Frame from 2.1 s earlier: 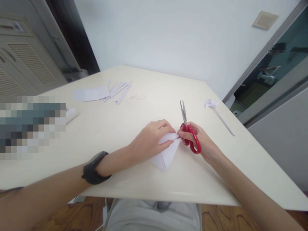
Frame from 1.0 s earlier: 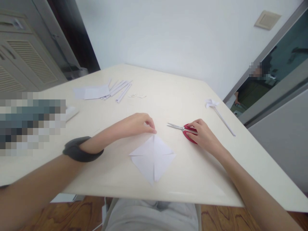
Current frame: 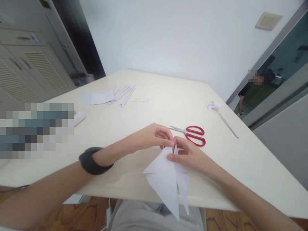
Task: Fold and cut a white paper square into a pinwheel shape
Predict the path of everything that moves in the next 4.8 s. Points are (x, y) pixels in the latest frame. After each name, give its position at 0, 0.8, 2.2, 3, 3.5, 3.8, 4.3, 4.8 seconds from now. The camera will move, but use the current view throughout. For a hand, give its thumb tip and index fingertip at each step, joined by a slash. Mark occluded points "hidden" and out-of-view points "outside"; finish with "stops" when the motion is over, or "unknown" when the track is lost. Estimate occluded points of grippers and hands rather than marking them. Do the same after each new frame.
white paper square with diagonal cuts: (169, 175) (174, 166) (180, 145) (179, 157) (178, 154) stops
left hand: (174, 145)/(173, 146) (176, 143)/(177, 144) (171, 144)/(173, 145) (173, 143)/(170, 142) (175, 139)/(171, 141) (175, 136)/(173, 140) (171, 142)/(174, 137) (174, 137)/(174, 137)
right hand: (167, 156)/(171, 152) (171, 149)/(176, 150) (185, 136)/(185, 124) (176, 142)/(177, 144) (178, 140)/(179, 142) stops

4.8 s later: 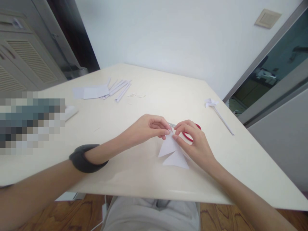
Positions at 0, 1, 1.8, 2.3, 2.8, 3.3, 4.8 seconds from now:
white paper square with diagonal cuts: (174, 151) (173, 146) (173, 135) (181, 128) (184, 129) (180, 130) (180, 131)
left hand: (171, 133)/(171, 132) (172, 127)/(170, 132) (169, 122)/(168, 123) (168, 127)/(172, 125) (168, 125)/(168, 127) (168, 127)/(165, 129) (168, 132)/(168, 131)
right hand: (176, 136)/(177, 138) (175, 135)/(175, 131) (182, 128)/(182, 130) (191, 120)/(185, 125) (199, 114)/(186, 121) (187, 126)/(179, 126) (182, 130)/(181, 123)

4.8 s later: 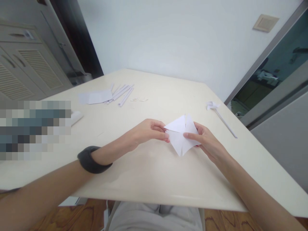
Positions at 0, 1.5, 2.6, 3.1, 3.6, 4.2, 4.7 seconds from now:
white paper square with diagonal cuts: (182, 135) (179, 135) (173, 123) (175, 124) (181, 129) (173, 122) (172, 121)
left hand: (170, 136)/(171, 135) (178, 143)/(169, 144) (171, 127)/(170, 129) (176, 132)/(175, 133) (178, 138)/(177, 141) (172, 131)/(172, 134) (171, 132)/(173, 132)
right hand: (185, 134)/(183, 127) (183, 134)/(182, 126) (180, 138)/(172, 138) (179, 136)/(174, 147) (177, 143)/(172, 158) (173, 145)/(170, 148) (174, 144)/(176, 148)

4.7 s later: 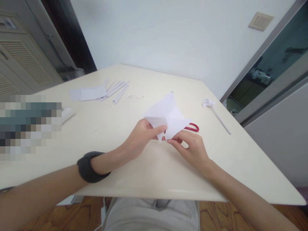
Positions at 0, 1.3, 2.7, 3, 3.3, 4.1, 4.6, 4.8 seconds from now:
white paper square with diagonal cuts: (167, 118) (169, 118) (173, 123) (173, 123) (168, 120) (162, 133) (162, 139) (161, 138)
left hand: (167, 128)/(169, 129) (169, 126)/(166, 131) (173, 134)/(176, 132) (175, 128)/(177, 129) (170, 115)/(173, 118) (165, 126)/(166, 126) (153, 107)/(154, 107) (116, 91)/(103, 78)
right hand: (170, 141)/(172, 144) (171, 144)/(170, 136) (176, 141)/(173, 142) (176, 139)/(173, 139) (179, 135)/(175, 135) (175, 140)/(173, 143) stops

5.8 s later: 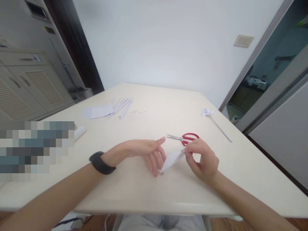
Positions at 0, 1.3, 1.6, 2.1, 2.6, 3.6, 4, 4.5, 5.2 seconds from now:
white paper square with diagonal cuts: (171, 160) (171, 145) (172, 144) (170, 142) (172, 141) (171, 138) (170, 138) (170, 140) (171, 145)
left hand: (166, 137)/(168, 164) (172, 146)/(173, 146) (176, 147)/(176, 144) (175, 147)/(175, 140) (175, 144)/(174, 140) (173, 140)/(173, 135) (171, 141)/(173, 135) (173, 142)/(174, 137) (173, 146)/(175, 141)
right hand: (188, 151)/(186, 154) (178, 145)/(175, 145) (178, 144)/(176, 145) (179, 144)/(177, 144) (179, 145)/(179, 147) (189, 133)/(190, 127) (186, 136)/(187, 135) (184, 142)/(181, 141) (182, 140)/(179, 132)

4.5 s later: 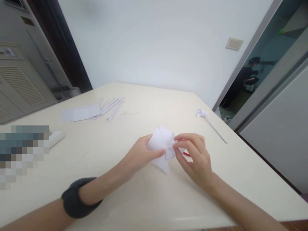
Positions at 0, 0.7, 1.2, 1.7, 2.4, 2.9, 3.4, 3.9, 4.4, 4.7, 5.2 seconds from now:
white paper square with diagonal cuts: (164, 146) (164, 153) (168, 160) (169, 158) (170, 164) (171, 163) (172, 165) (172, 165) (171, 164) (171, 163) (172, 160)
left hand: (167, 149)/(168, 142) (167, 154)/(169, 147) (168, 161)/(170, 158) (168, 163)/(170, 160) (172, 167)/(174, 165) (174, 168)/(177, 161) (174, 170)/(178, 161) (176, 170)/(178, 163) (177, 168)/(178, 162) (175, 168)/(180, 157) (174, 165)/(179, 149)
right hand: (179, 148)/(176, 148) (177, 147)/(174, 137) (191, 170)/(172, 149) (176, 163)/(167, 148) (172, 168)/(163, 152) (172, 167)/(164, 155) (172, 168)/(166, 160) (170, 169)/(165, 161) (170, 172)/(163, 158) (169, 169)/(162, 156) (170, 165)/(166, 155)

